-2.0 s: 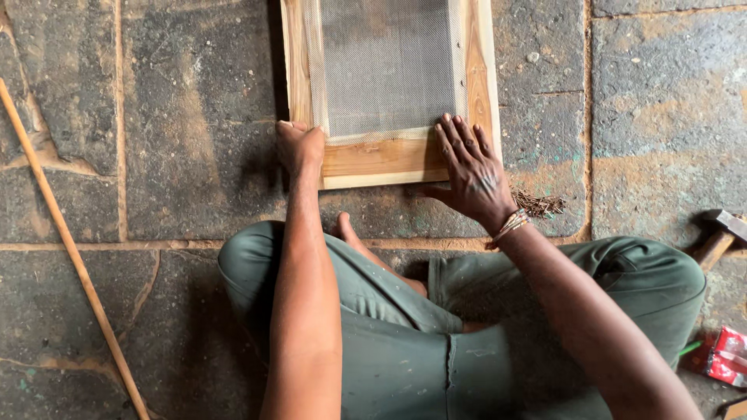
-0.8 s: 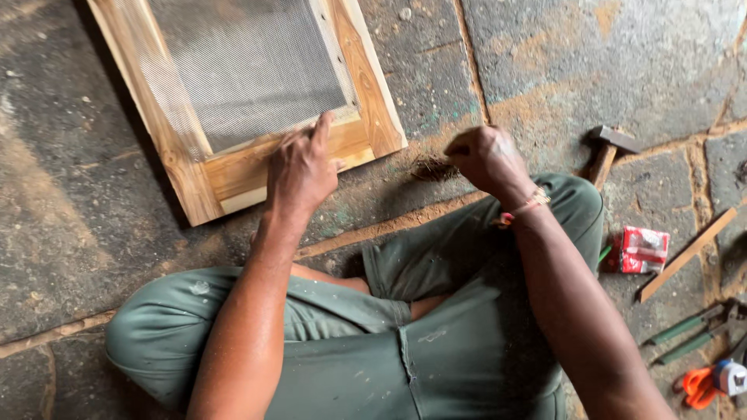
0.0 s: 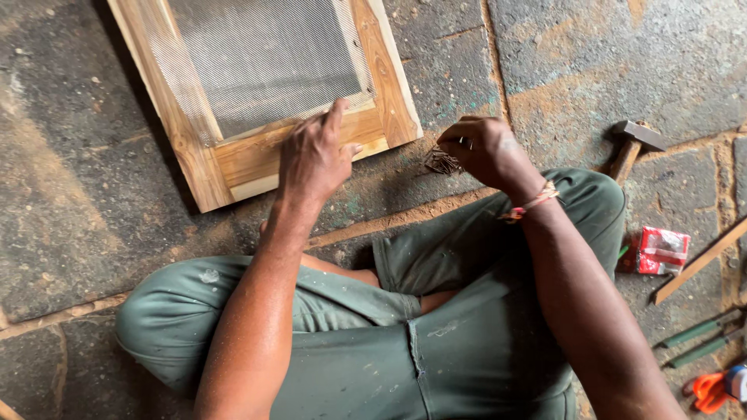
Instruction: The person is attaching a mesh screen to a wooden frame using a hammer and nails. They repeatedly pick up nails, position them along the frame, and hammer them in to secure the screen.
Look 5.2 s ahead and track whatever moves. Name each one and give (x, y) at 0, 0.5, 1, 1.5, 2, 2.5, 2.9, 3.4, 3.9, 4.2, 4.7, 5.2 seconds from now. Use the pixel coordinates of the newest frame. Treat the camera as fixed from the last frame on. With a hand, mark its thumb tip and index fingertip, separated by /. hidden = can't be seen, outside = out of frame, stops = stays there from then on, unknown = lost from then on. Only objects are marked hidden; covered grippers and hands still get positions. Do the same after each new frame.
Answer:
hammer with wooden handle: (628, 154) (628, 154) (628, 154) (628, 154) (628, 154) (628, 154) (628, 154) (628, 154) (628, 154) (628, 154) (627, 146) (693, 87)
small metal nail: hidden (416, 155) hidden hidden hidden hidden (493, 203) (461, 177) (363, 94) (370, 90) (364, 81) hidden
left hand: (354, 147)/(344, 104) (412, 161)/(414, 137) (415, 169)/(417, 159) (443, 174)/(443, 169) (444, 171)/(441, 174) (479, 174)/(471, 174) (493, 203)/(489, 195) (456, 182)/(453, 177) (360, 85)/(357, 89) (366, 87)/(363, 92) (359, 79)/(358, 84) (374, 59)/(375, 60)
right hand: (442, 146)/(440, 143) (428, 164)/(422, 156) (606, 177)/(607, 175) (620, 356)/(623, 354) (609, 351)/(615, 351) (655, 280)/(660, 285) (497, 211)/(496, 201) (459, 188)/(461, 178) (474, 156)/(476, 141) (547, 134)/(552, 124) (602, 167)/(599, 178) (649, 114)/(662, 102)

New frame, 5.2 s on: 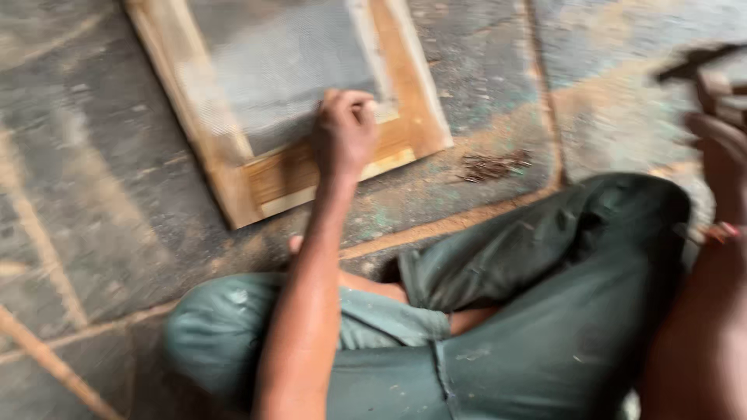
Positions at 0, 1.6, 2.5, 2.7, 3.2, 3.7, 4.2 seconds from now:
hammer with wooden handle: (714, 96) (633, 140) stops
small metal nail: hidden (616, 324) outside outside outside outside hidden
left hand: (361, 104)/(362, 105) (595, 341)/(582, 318) outside outside outside outside outside
right hand: (673, 123)/(689, 107) outside outside outside outside outside outside

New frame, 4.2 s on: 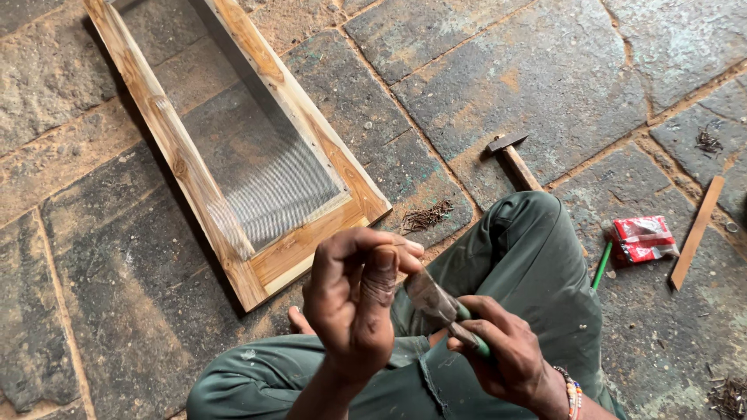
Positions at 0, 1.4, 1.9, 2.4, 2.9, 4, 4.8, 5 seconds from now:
hammer with wooden handle: (517, 165) (517, 165) (517, 165) (517, 165) (517, 165) (328, 169) (355, 172) (357, 176)
green-handled pincers: (451, 315) hidden (412, 139) (379, 135) stops
left hand: (391, 257)/(389, 236) (323, 209)/(319, 206) (324, 212)/(322, 210) (323, 214)/(322, 213) (315, 222)/(308, 215) (307, 224)/(287, 217) (318, 227)/(316, 227) (317, 227)/(317, 229)
right hand: (447, 341)/(461, 325) (440, 151)/(447, 144) (446, 169)/(455, 161) (451, 165)/(458, 155) (508, 181)/(519, 177) (313, 189)/(309, 188) (339, 187)/(330, 182) (339, 188)/(332, 183)

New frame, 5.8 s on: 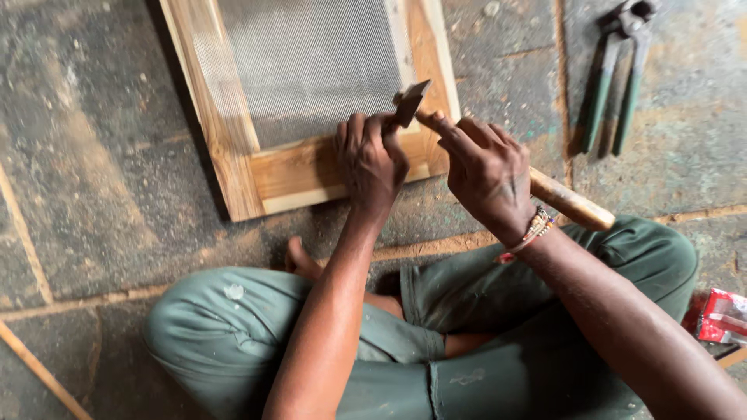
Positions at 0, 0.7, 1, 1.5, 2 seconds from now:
hammer with wooden handle: (484, 157) (457, 164) (445, 172) (446, 173) (452, 148)
left hand: (387, 127)/(389, 127) (353, 103)/(327, 73) (353, 100)/(330, 71) (358, 97)/(336, 68) (363, 90)/(336, 61)
right hand: (449, 139)/(440, 120) (450, 189)/(464, 131) (438, 178)/(435, 134) (444, 182)/(452, 142) (439, 182)/(448, 137)

